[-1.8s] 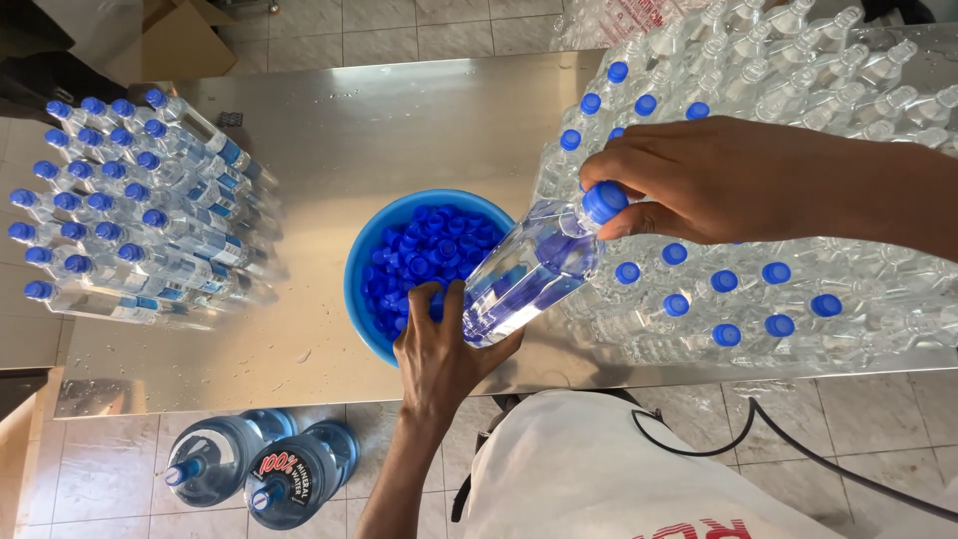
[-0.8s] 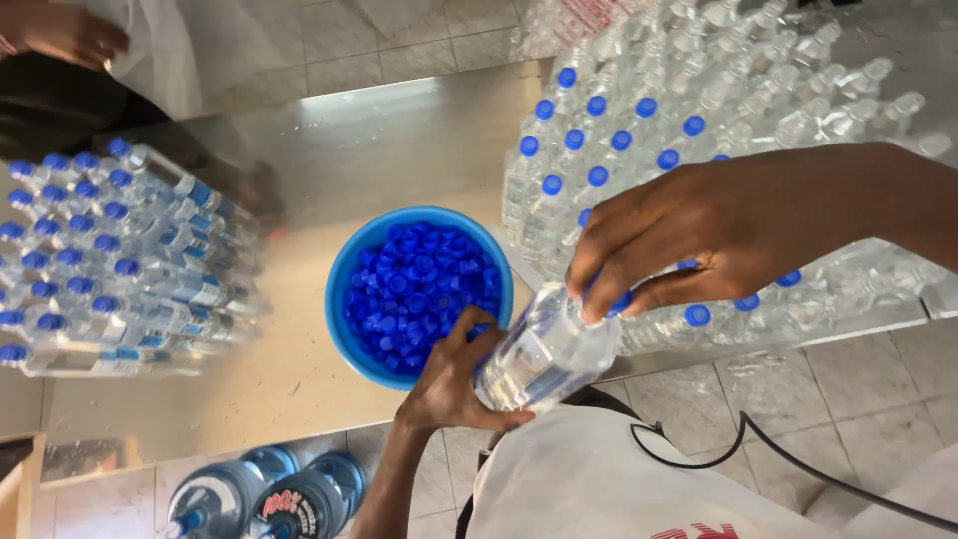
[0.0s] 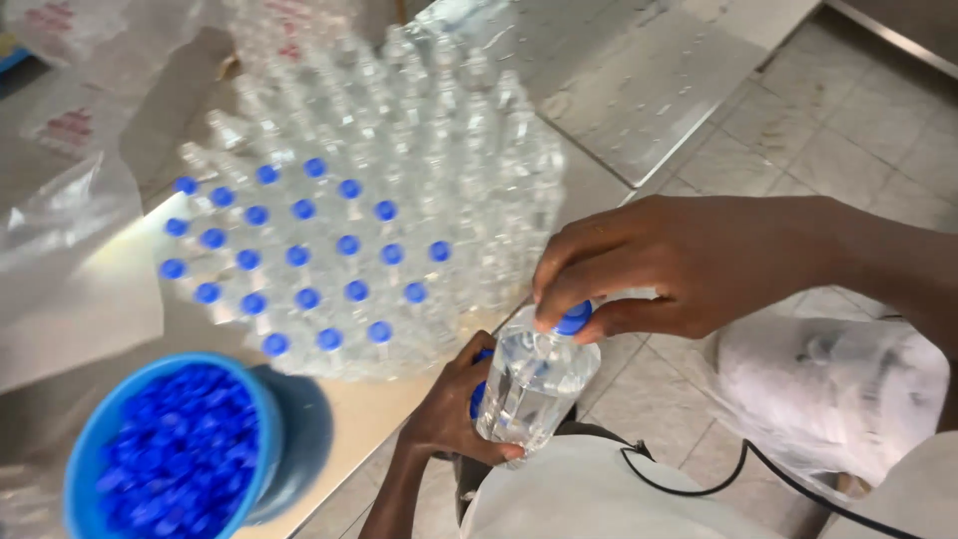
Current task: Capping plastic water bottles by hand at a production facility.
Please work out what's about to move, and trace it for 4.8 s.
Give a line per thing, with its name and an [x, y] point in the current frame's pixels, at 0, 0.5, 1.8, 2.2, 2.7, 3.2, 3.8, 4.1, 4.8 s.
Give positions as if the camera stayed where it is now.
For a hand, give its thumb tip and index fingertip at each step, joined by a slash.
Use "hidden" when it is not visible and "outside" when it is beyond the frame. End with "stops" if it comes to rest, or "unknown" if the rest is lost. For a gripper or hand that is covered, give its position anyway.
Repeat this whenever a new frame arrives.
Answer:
clear plastic bottle: [536, 377] [819, 257] [602, 21] outside outside outside hidden hidden hidden
blue bottle cap: [572, 316] [907, 164] hidden hidden hidden hidden [413, 86] [221, 161] [207, 179]
handful of blue caps: [479, 392] [688, 303] [594, 65] [586, 115] [627, 188] [654, 244] [642, 403] [552, 423] [402, 460]
left hand: [521, 449]/[525, 365] [716, 352]/[749, 284] [619, 54]/[591, 60] [585, 104]/[581, 104] [606, 183]/[602, 178] [621, 233]/[618, 229] [611, 403]/[616, 386] [520, 425]/[516, 409] [368, 457]/[373, 443]
right hand: [579, 336]/[541, 322] [925, 168]/[932, 206] [619, 56]/[600, 56] outside outside [527, 22]/[515, 25] [421, 88]/[399, 83] [221, 176]/[217, 162] [196, 180]/[204, 183]

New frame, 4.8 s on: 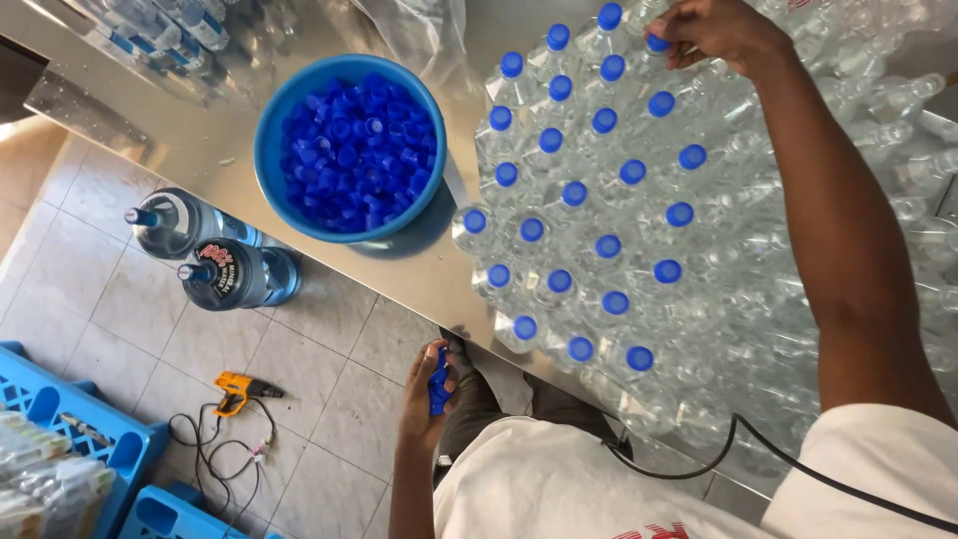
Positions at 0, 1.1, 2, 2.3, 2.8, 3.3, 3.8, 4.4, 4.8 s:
handful of blue caps: [439, 383] [413, 250] [361, 271] [368, 255] [408, 248] [401, 243] [344, 264] [368, 246] [409, 237]
blue bottle cap: hidden [431, 196] outside outside outside stops
blue bottle cap: hidden hidden hidden hidden [428, 203] [623, 1] outside [701, 6] outside
left hand: [430, 350]/[443, 345] [411, 194]/[447, 216] [373, 239]/[380, 239] [377, 226]/[392, 225] [413, 208]/[444, 217] [418, 204]/[432, 212] [348, 239]/[351, 229] [379, 223]/[384, 208] [416, 212]/[425, 206]
right hand: [652, 31]/[650, 37] [424, 212]/[426, 182] outside outside [424, 202]/[416, 183] [604, 43]/[609, 15] outside outside [526, 126]/[526, 89]

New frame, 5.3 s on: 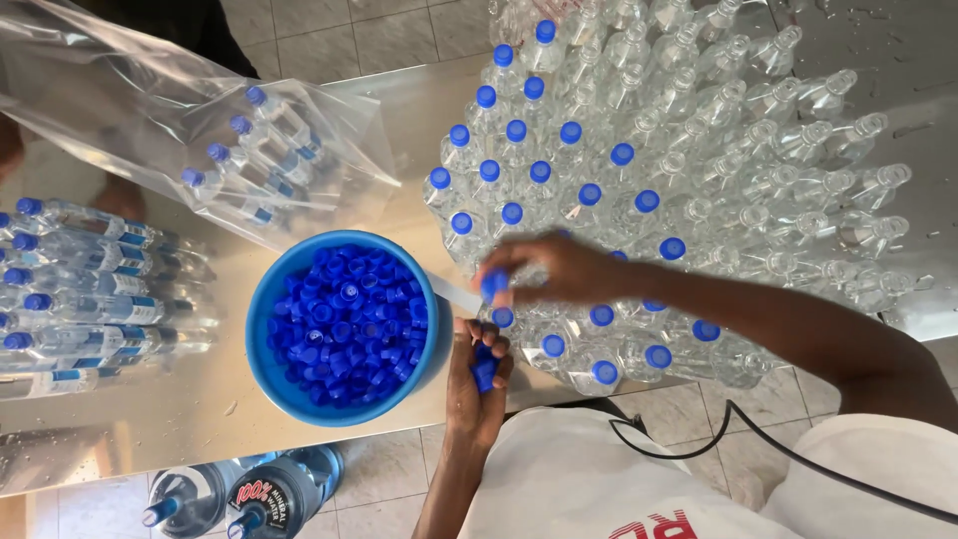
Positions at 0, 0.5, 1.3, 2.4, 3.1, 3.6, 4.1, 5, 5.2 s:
handful of blue caps: [484, 367] [438, 413] [484, 367] [536, 404] [460, 425] [513, 391] [604, 376] hidden hidden
blue bottle cap: [494, 283] [589, 81] stops
blue bottle cap: hidden hidden hidden [562, 369] [646, 111] [656, 116] stops
blue bottle cap: hidden hidden hidden hidden hidden hidden [617, 371] [678, 147] [677, 156]
blue bottle cap: hidden hidden hidden hidden hidden hidden hidden [427, 420] [445, 396]
left hand: [459, 329]/[476, 336] [443, 392]/[431, 381] [480, 342]/[490, 320] [553, 362]/[550, 359] [449, 418]/[434, 400] [498, 387]/[482, 373] [588, 370]/[569, 380] [427, 423]/[413, 413] [441, 399]/[431, 388]
right hand: [503, 292]/[483, 272] [578, 101]/[588, 81] [585, 89]/[585, 85] [564, 381]/[546, 347] [635, 111]/[635, 108] [652, 110]/[643, 112] [637, 361]/[616, 326] [666, 155]/[669, 146] [672, 143]/[667, 149]

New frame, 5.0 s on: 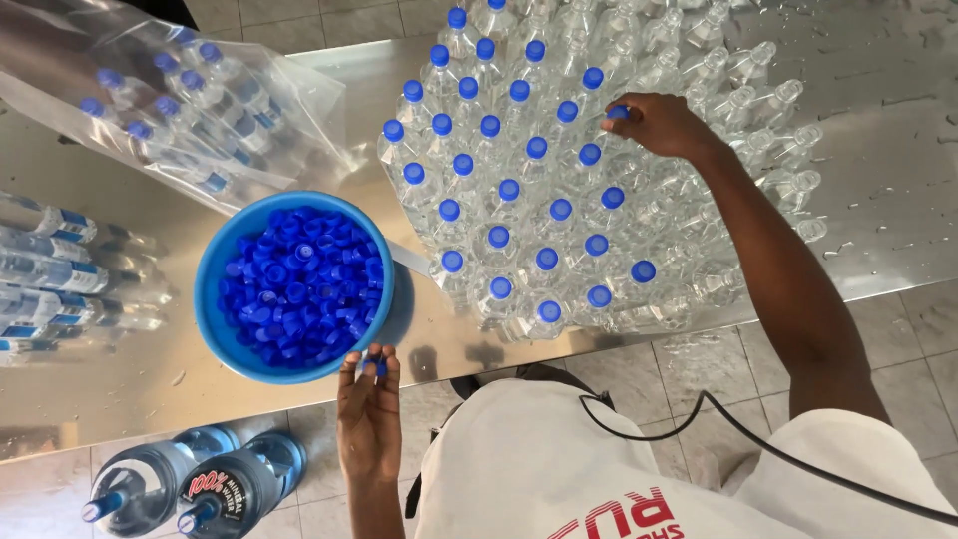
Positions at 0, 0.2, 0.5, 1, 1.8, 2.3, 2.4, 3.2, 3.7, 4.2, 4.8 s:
blue bottle cap: [374, 367] [390, 338] [464, 296] [528, 270] [648, 159] [642, 171] [639, 170] [644, 161] stops
handful of blue caps: hidden hidden hidden hidden hidden hidden hidden [372, 313] [440, 343] [395, 352] [537, 337]
blue bottle cap: hidden hidden hidden hidden hidden hidden hidden hidden [473, 302] [662, 201] [661, 208]
left hand: [374, 370]/[360, 360] [386, 341]/[377, 331] [455, 300]/[454, 280] [536, 275]/[528, 280] [328, 313]/[329, 308] [327, 268]/[284, 256] [337, 257]/[296, 247] [349, 285]/[380, 274] [428, 310]/[455, 292] [391, 326]/[389, 322] [511, 314]/[527, 310]
right hand: [606, 119]/[610, 114] [611, 108]/[609, 118] [609, 115]/[607, 122] [546, 297]/[535, 261] [639, 172]/[635, 158] [640, 167]/[634, 166] [638, 167]/[632, 166] [476, 285]/[461, 261] [474, 323]/[469, 283] [650, 213]/[657, 194] [654, 209]/[648, 206]

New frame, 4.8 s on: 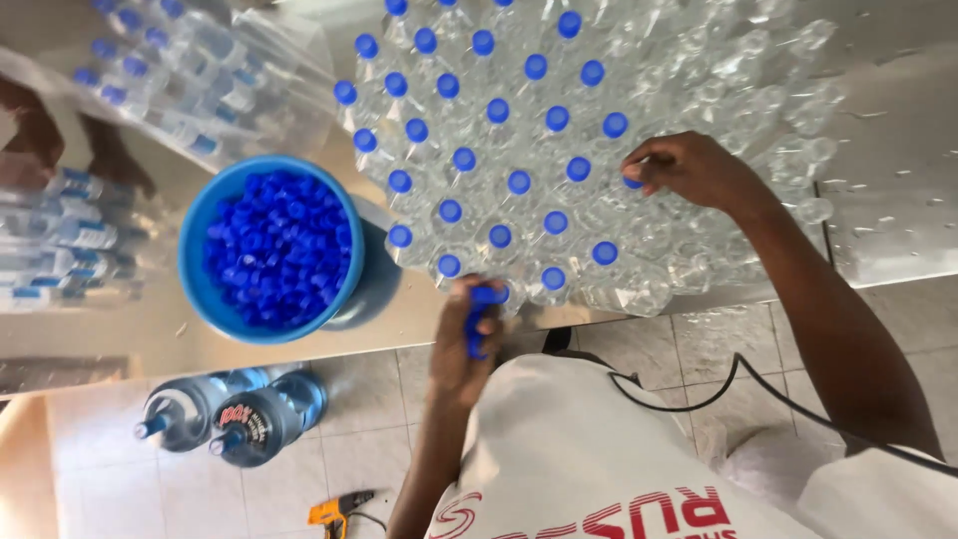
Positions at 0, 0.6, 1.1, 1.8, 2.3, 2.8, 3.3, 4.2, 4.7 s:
handful of blue caps: [479, 317] [555, 329] [534, 349] [606, 376] [580, 402] [489, 403] [556, 386] [702, 364] [604, 377]
blue bottle cap: hidden [629, 286] [660, 231] stops
blue bottle cap: hidden hidden hidden [615, 350] [636, 322] [656, 283] [650, 284] [657, 288] [657, 288]
blue bottle cap: hidden hidden hidden hidden hidden hidden hidden [729, 321] [721, 267]
left hand: [452, 293]/[470, 289] [560, 286]/[566, 295] [544, 305]/[562, 311] [615, 347]/[631, 321] [605, 367]/[601, 320] [502, 363]/[514, 360] [564, 355]/[580, 344] [718, 317]/[705, 280] [584, 320]/[596, 313]
right hand: [625, 179]/[622, 175] [616, 305]/[616, 261] [655, 237]/[648, 221] [658, 251]/[654, 220] [637, 344]/[619, 311] [650, 306]/[641, 278] [641, 289]/[634, 281] [732, 332]/[720, 294] [722, 283]/[712, 254]

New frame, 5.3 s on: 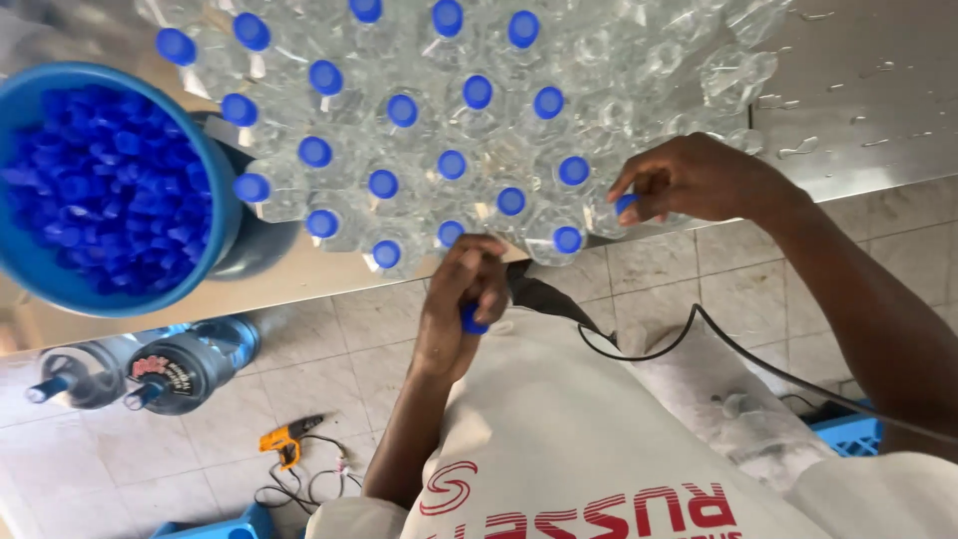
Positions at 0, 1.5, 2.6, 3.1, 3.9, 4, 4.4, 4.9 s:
blue bottle cap: [473, 317] [618, 104] [624, 114] stops
left hand: [476, 259]/[499, 250] [450, 324]/[456, 301] [422, 333]/[436, 306] [541, 316]/[553, 316] [591, 352]/[595, 345] [598, 344]/[602, 338] [603, 332]/[608, 320] [618, 325]/[620, 317]
right hand: [623, 226]/[613, 203] [615, 105]/[603, 101] [596, 335]/[595, 321] [578, 355]/[577, 342] [582, 363]/[587, 353] [589, 352]/[600, 334] [602, 342]/[607, 329] [631, 315]/[641, 304]

